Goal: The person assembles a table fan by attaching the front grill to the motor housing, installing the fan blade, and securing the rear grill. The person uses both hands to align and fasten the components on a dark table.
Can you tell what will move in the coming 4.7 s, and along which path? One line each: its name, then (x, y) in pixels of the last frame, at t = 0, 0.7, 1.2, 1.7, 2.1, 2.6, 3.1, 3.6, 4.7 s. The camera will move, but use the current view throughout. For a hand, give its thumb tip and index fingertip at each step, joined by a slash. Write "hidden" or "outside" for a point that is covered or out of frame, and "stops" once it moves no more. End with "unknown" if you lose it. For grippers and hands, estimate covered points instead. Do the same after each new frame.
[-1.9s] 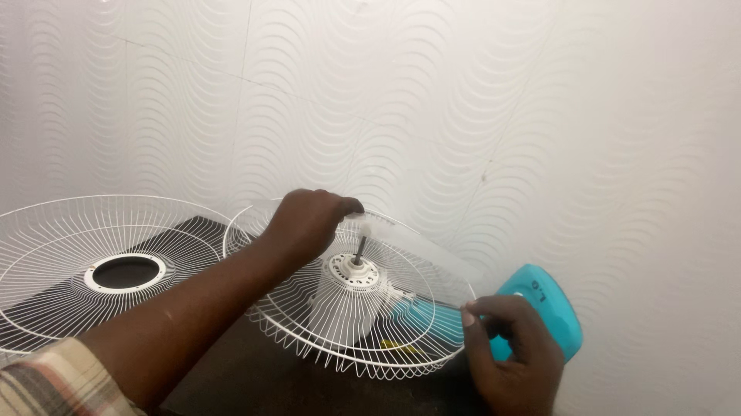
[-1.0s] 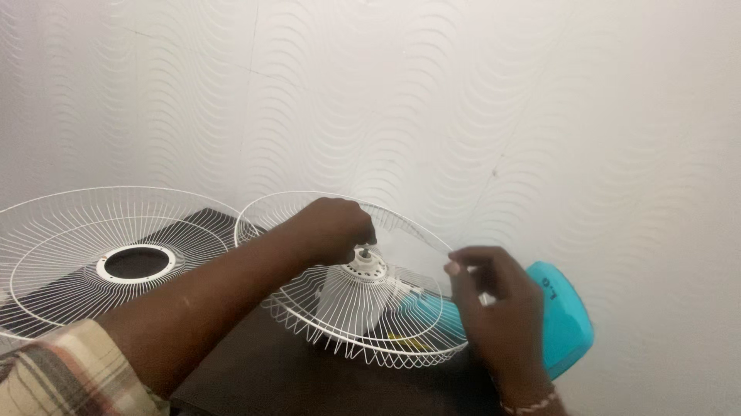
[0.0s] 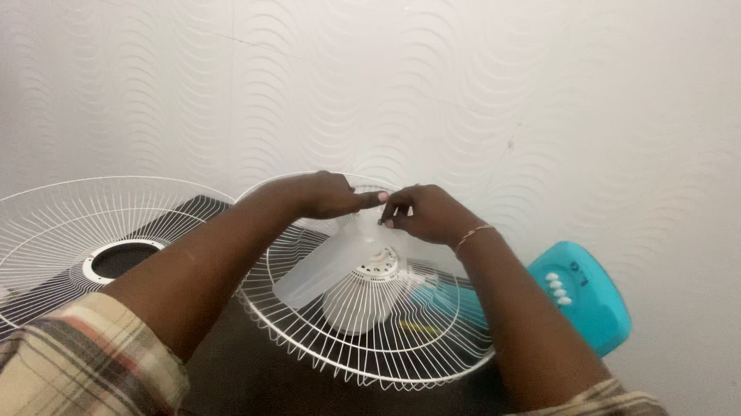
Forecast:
left hand: (382, 200)/(347, 207) (350, 241)/(358, 203) (366, 231)/(353, 201) (307, 247)/(316, 216) (314, 243)/(314, 213) (371, 333)/(379, 271) (374, 207)/(367, 196) (366, 211)/(357, 223) (186, 141)/(179, 148)
right hand: (386, 221)/(386, 210) (384, 217)/(387, 216) (378, 217)/(384, 217) (347, 235)/(387, 223) (388, 241)/(373, 207) (405, 237)/(373, 208) (396, 237)/(374, 202) (393, 244)/(380, 211) (406, 199)/(429, 185)

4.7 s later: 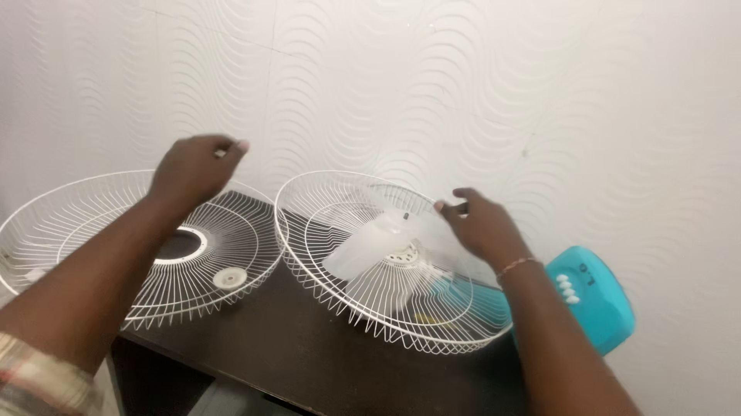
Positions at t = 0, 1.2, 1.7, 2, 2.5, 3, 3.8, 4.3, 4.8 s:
white plastic blade cap nut: (229, 277) (255, 142) (425, 186) (417, 215) (398, 210) (400, 213) (397, 215) stops
left hand: (243, 146)/(233, 152) (254, 156)/(248, 151) (405, 183)/(397, 184) (400, 249)/(382, 219) (402, 246)/(377, 189) (401, 244)/(382, 195) (398, 242)/(391, 200) (396, 235)/(386, 209) (393, 234)/(381, 201)
right hand: (434, 205)/(453, 194) (404, 201)/(406, 186) (416, 200)/(426, 175) (411, 233)/(410, 205) (398, 220)/(393, 207) (408, 221)/(398, 198) (401, 220)/(400, 205) (396, 215)/(391, 205) (395, 220)/(397, 201)

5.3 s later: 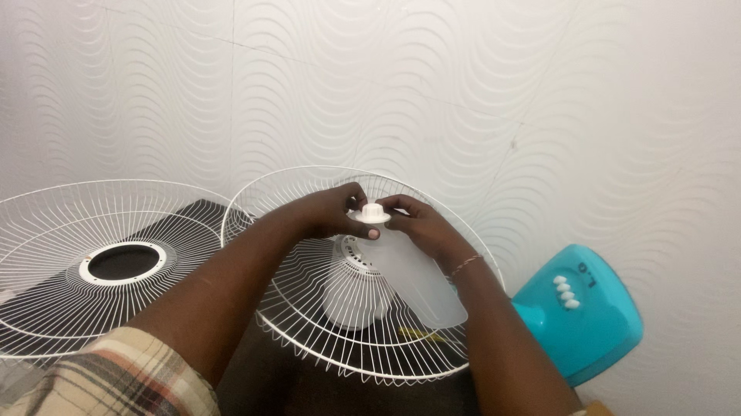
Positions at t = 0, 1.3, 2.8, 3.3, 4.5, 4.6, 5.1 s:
left hand: (376, 237)/(362, 207) (377, 238)/(374, 195) (377, 237)/(358, 197) (375, 237)/(360, 206) (373, 233)/(362, 204) stops
right hand: (384, 220)/(375, 209) (385, 205)/(383, 201) (389, 208)/(388, 188) (385, 215)/(391, 195) (382, 204)/(381, 195) (377, 208)/(378, 196) (380, 207)/(376, 202)

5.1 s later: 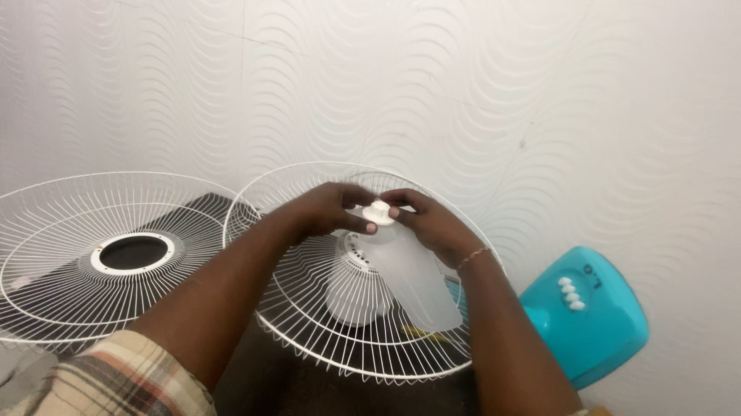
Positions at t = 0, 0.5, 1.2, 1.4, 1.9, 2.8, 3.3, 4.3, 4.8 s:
left hand: (373, 232)/(372, 205) (370, 236)/(369, 212) (368, 238)/(362, 202) (379, 245)/(368, 224) (355, 260)/(353, 202) (382, 252)/(370, 207) (333, 236)/(343, 177) (343, 257)/(340, 225) (336, 244)/(333, 191)
right hand: (385, 208)/(381, 202) (385, 214)/(382, 210) (370, 215)/(385, 213) (373, 216)/(397, 217) (377, 206)/(402, 227) (373, 204)/(399, 224) (374, 205)/(408, 233) (379, 196)/(403, 214) (368, 210)/(381, 208)

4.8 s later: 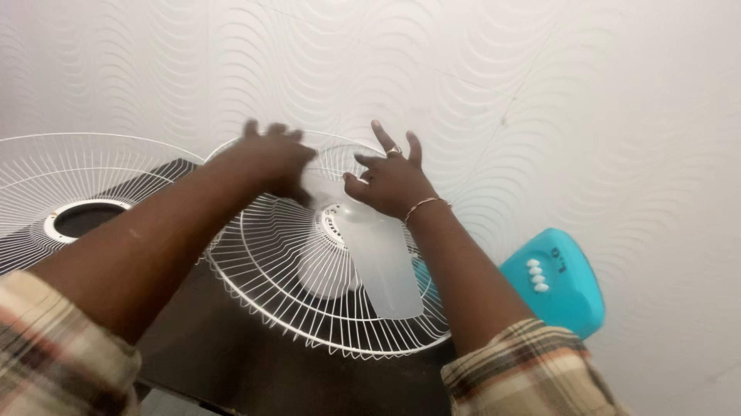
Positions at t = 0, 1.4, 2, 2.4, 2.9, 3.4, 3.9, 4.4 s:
left hand: (314, 214)/(314, 161) (357, 209)/(353, 189) (312, 203)/(334, 178) (370, 249)/(346, 225) (321, 203)/(330, 199) (311, 204)/(333, 186) (335, 242)/(343, 176) (314, 208)/(325, 159)
right hand: (348, 181)/(362, 181) (362, 188)/(391, 195) (344, 191)/(372, 185) (346, 179)/(385, 193) (352, 169)/(386, 192) (347, 178)/(365, 198) (364, 182)/(379, 195) (352, 176)/(386, 203)

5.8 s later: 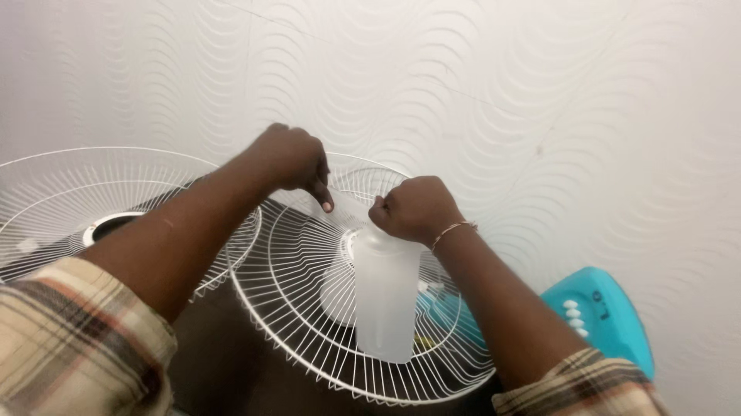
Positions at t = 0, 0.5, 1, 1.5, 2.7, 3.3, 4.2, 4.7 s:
left hand: (327, 215)/(318, 187) (337, 197)/(326, 163) (367, 256)/(350, 224) (345, 244)/(358, 207) (343, 203)/(366, 202) (387, 193)/(385, 191) (394, 284)/(367, 233) (349, 274)/(363, 216)
right hand: (377, 199)/(407, 224) (371, 194)/(400, 222) (387, 194)/(393, 212) (379, 193)/(399, 215) (374, 206)/(403, 229) (374, 202)/(397, 227) (383, 206)/(391, 219) (368, 204)/(390, 223)

